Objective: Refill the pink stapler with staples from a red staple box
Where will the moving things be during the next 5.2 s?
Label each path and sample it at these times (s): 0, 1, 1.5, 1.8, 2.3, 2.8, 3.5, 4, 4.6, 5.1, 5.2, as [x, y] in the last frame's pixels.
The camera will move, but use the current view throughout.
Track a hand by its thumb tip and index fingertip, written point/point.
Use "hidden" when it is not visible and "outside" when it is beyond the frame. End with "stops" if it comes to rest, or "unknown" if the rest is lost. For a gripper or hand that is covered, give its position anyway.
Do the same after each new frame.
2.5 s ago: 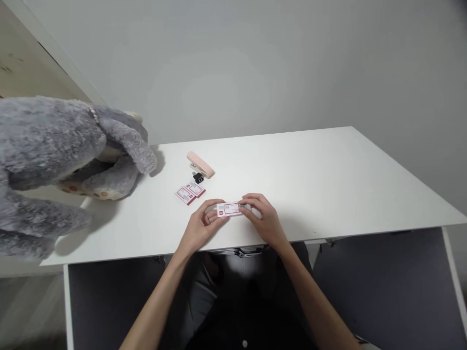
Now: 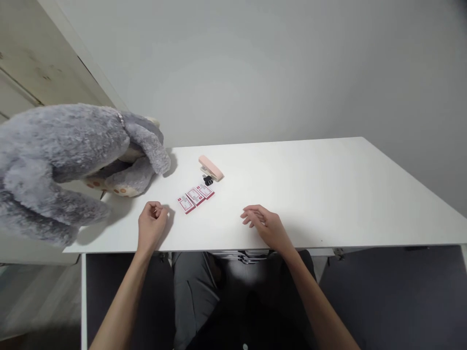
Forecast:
left hand: [167, 210]/[162, 210] [168, 211]/[160, 219] [169, 211]/[160, 219] [168, 211]/[160, 219] [169, 211]/[160, 219] [169, 210]/[159, 219] [169, 211]/[160, 220] [177, 205]/[171, 207] [205, 201]/[196, 187] [203, 205]/[198, 190] [201, 204]/[196, 190]
right hand: [248, 211]/[244, 213] [246, 217]/[260, 227] [247, 218]/[261, 227] [247, 218]/[261, 227] [246, 218]/[260, 227] [246, 217]/[260, 227] [246, 217]/[260, 227] [246, 217]/[260, 228] [236, 209]/[243, 215] [212, 176]/[216, 170] [216, 173]/[218, 171]

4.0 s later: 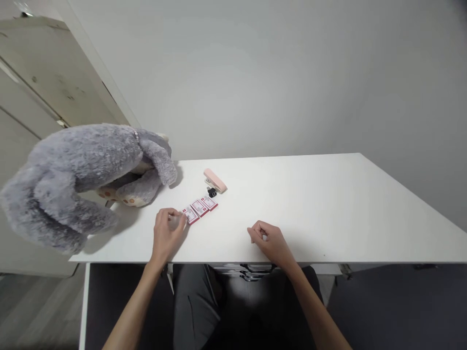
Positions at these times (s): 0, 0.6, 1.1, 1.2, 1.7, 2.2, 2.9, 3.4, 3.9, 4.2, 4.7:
pink stapler: [215, 181] [215, 181] [212, 181] [214, 181] [241, 204] [239, 210] [241, 211] [246, 212] [264, 221] [268, 221] [271, 215]
left hand: [184, 216]/[178, 217] [211, 212]/[202, 198] [208, 216]/[204, 201] [207, 215]/[203, 202] [220, 223]/[218, 210] [233, 216]/[232, 216] [241, 221]/[233, 228] [247, 221]/[241, 219] [246, 224]/[245, 221] [235, 216]/[234, 214] [200, 219]/[192, 206]
right hand: [250, 229]/[263, 240] [240, 221]/[247, 227] [218, 188]/[221, 183] [221, 185]/[223, 183] [252, 208]/[250, 202] [236, 216]/[237, 207] [241, 215]/[240, 210] [248, 204]/[244, 206] [287, 220]/[288, 207] [289, 227]/[288, 220] [294, 222]/[295, 215]

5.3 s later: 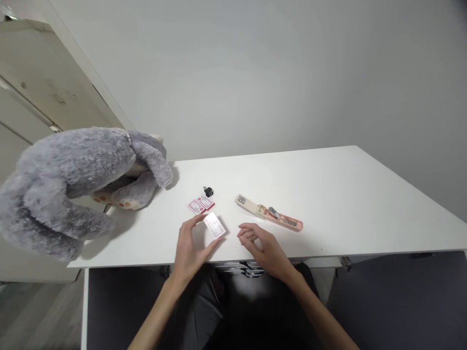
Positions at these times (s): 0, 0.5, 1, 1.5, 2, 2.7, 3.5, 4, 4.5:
red and white staple box: [215, 226] [228, 225] [223, 221] [224, 222] [221, 220] [223, 221] [221, 220] [223, 220] [194, 220]
left hand: [218, 237]/[202, 216] [223, 226]/[219, 212] [218, 222]/[209, 218] [220, 221]/[217, 218] [215, 220]/[213, 217] [218, 222]/[213, 217] [216, 220]/[212, 212] [230, 231]/[220, 209] [203, 228]/[186, 211]
right hand: [242, 238]/[239, 229] [238, 225]/[234, 223] [241, 223]/[238, 220] [242, 224]/[235, 220] [240, 227]/[238, 226] [242, 226]/[239, 230] [240, 232]/[238, 237] [238, 235]/[237, 239] [237, 237]/[237, 238]

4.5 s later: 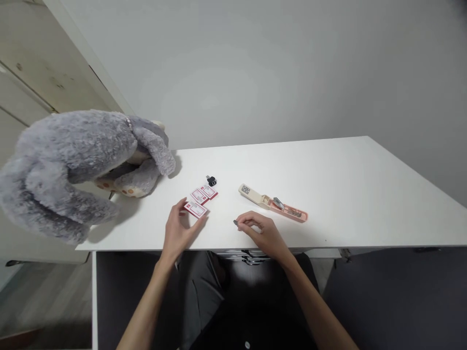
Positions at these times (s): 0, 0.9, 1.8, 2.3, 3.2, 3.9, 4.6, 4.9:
strip of metal staples: [236, 223] [238, 221] [282, 207] [286, 202] [285, 204] hidden hidden hidden
left hand: [204, 216]/[188, 199] [227, 222]/[226, 215] [245, 197]/[236, 193] [249, 191]/[246, 186] [248, 192]/[246, 186] [248, 192]/[246, 187] [250, 198]/[248, 191] [254, 200]/[251, 194]
right hand: [238, 225]/[238, 227] [240, 219]/[241, 219] [282, 209]/[281, 206] [284, 201]/[283, 202] [285, 205]/[284, 205] [281, 209]/[282, 206] [297, 208]/[299, 199] [292, 203]/[292, 195]

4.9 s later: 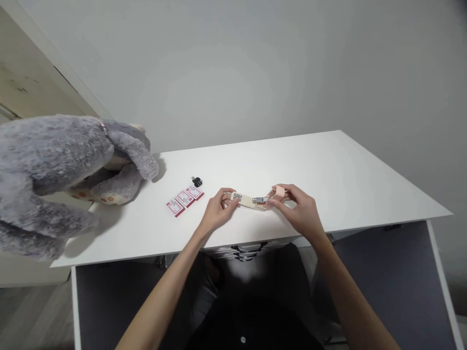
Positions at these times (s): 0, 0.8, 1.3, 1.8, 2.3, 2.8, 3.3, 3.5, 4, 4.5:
pink stapler: [263, 201] [263, 201] [257, 203] [257, 204] [257, 203] [256, 204] [250, 198] [242, 194] stops
red and white staple box: [195, 193] [195, 193] [195, 193] [197, 195] [199, 197] [201, 203] [212, 206] [223, 208] [223, 201] [227, 201]
left hand: [239, 199]/[236, 193] [250, 214]/[244, 205] [249, 211]/[243, 205] [213, 202]/[207, 190] [205, 203]/[195, 188] [209, 208]/[199, 192] [218, 213]/[212, 195] [229, 217]/[224, 196] [231, 217]/[226, 190] [196, 209]/[186, 193]
right hand: [272, 199]/[272, 191] [258, 201]/[256, 193] [256, 208]/[251, 192] [258, 208]/[256, 193] [257, 209]/[254, 193] [261, 204]/[258, 200] [246, 204]/[249, 196] [237, 197]/[242, 192] [239, 195]/[242, 192] [248, 198]/[248, 197]

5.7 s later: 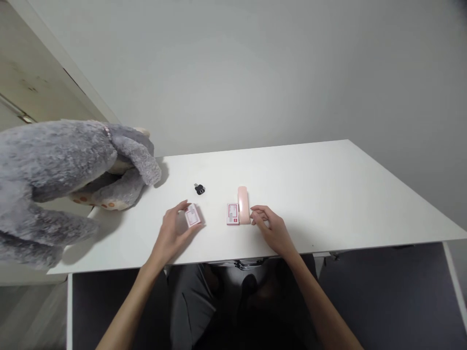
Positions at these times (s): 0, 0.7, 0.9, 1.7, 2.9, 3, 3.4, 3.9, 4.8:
red and white staple box: [193, 215] [233, 210] stops
red and white staple box: [196, 221] [233, 220] stops
black binder clip: [199, 189] [199, 189] [199, 189] [199, 189] [223, 194] [226, 194] [226, 197] [234, 197] [233, 198]
left hand: [198, 223]/[188, 202] [236, 229]/[228, 193] [234, 228]/[226, 193] [205, 196]/[200, 185] [225, 197]/[227, 188] [225, 198]/[228, 188] [219, 202]/[218, 188] [219, 208]/[227, 189] [190, 214]/[194, 211]

